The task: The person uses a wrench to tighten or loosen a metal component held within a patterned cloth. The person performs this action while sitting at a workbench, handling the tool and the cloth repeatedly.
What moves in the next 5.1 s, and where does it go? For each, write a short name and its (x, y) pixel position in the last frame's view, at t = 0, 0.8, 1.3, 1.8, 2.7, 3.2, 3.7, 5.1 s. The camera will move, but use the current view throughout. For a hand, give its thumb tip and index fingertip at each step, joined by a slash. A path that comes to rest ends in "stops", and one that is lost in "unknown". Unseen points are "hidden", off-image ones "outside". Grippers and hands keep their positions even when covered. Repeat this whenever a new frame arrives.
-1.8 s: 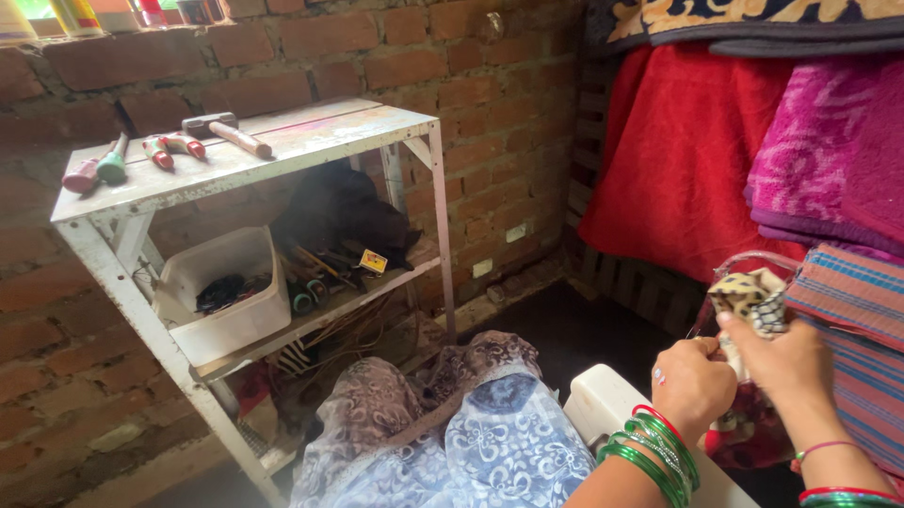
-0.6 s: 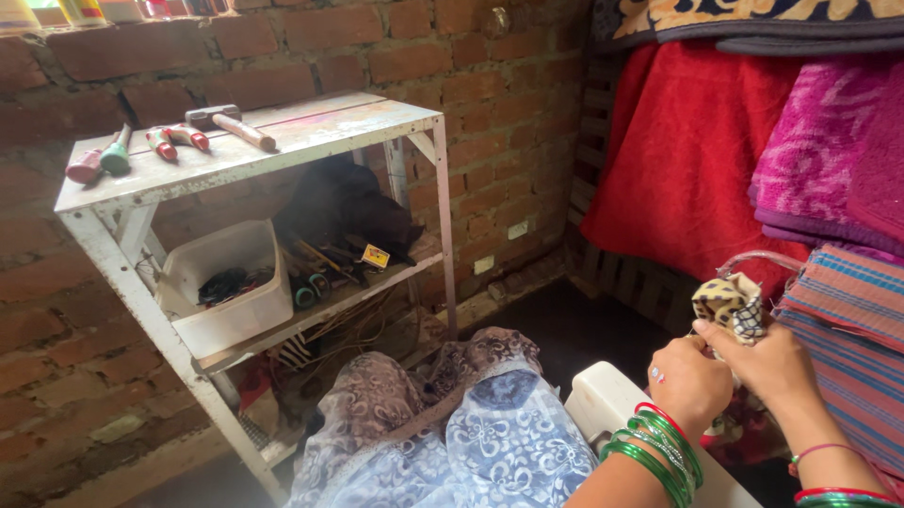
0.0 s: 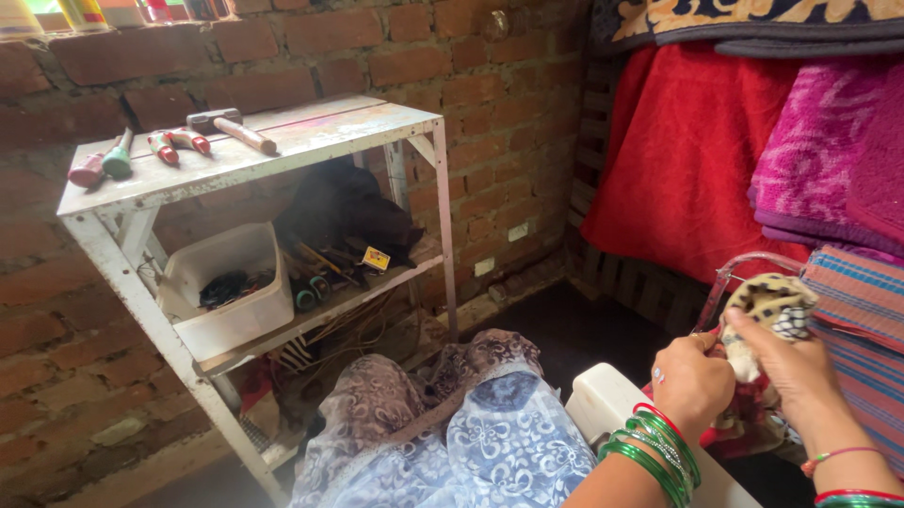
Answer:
metal open-end wrench: hidden (734, 314) (704, 299) (645, 271) (530, 135) (443, 76) (397, 13) (282, 61)
red and cream patterned cloth: (759, 322) (773, 349) (754, 355) (709, 347) (539, 318) (460, 265) (434, 181) (358, 153)
left hand: (716, 353)/(712, 332) (723, 328)/(729, 321) (701, 320)/(701, 309) (649, 293)/(657, 283) (523, 156)/(542, 144) (434, 91)/(450, 80) (388, 30)/(397, 21) (280, 69)/(274, 60)
right hand: (740, 315)/(743, 323) (809, 297)/(764, 309) (787, 322)/(773, 304) (731, 284)/(707, 288) (536, 178)/(519, 192) (442, 135)/(430, 148) (392, 47)/(386, 65) (289, 79)/(290, 94)

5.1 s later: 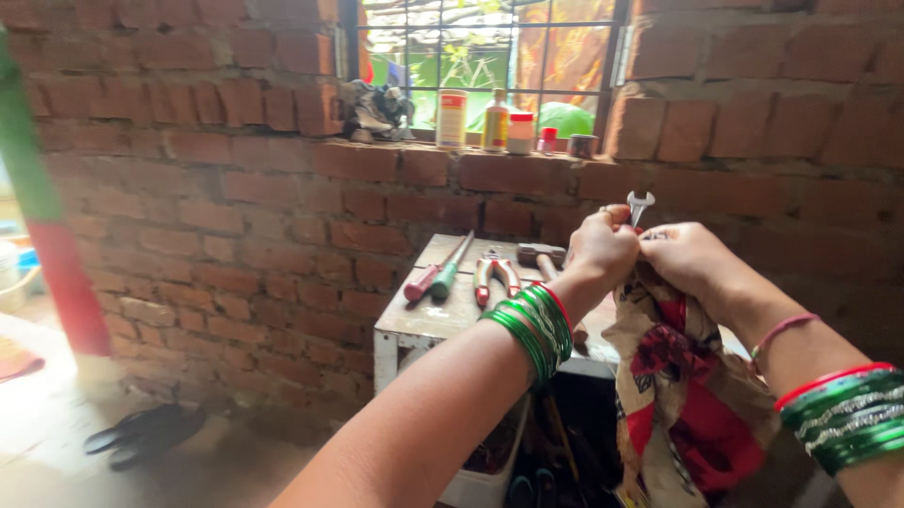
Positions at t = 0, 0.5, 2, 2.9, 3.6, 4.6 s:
metal open-end wrench: (636, 217) (606, 233) hidden hidden hidden hidden
red and cream patterned cloth: (681, 381) (650, 366) (660, 425) (665, 396) (660, 393) (656, 402)
left hand: (629, 228)/(626, 211) (603, 239)/(602, 226) (592, 310)/(597, 305) (597, 295)/(588, 292) (595, 289)/(586, 292) (592, 291)/(588, 285)
right hand: (635, 249)/(625, 263) (606, 257)/(599, 268) (612, 319)/(614, 324) (619, 311)/(614, 305) (609, 307)/(604, 304) (604, 303)/(605, 307)

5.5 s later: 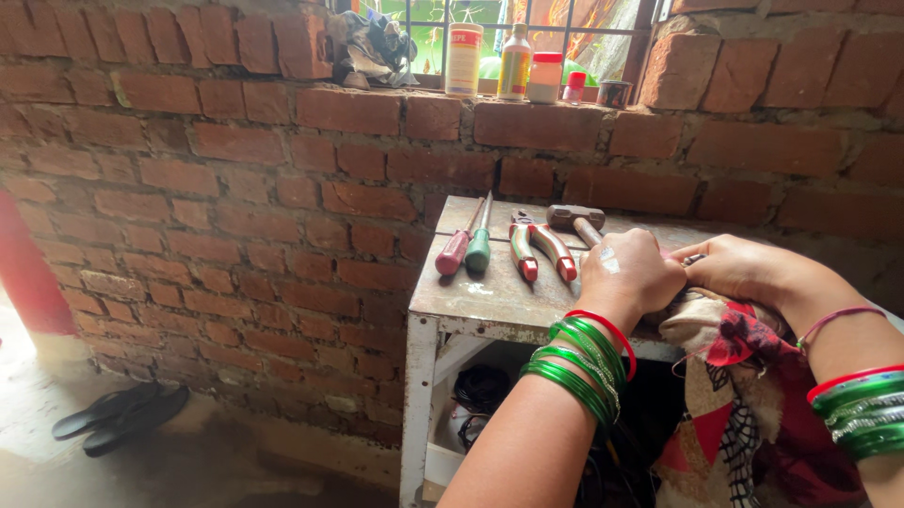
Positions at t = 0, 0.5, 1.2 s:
left hand: (673, 260)/(650, 262) (675, 259)/(656, 261) (681, 257)/(680, 248)
right hand: (671, 279)/(660, 273) (672, 281)/(659, 266) (685, 257)/(684, 237)

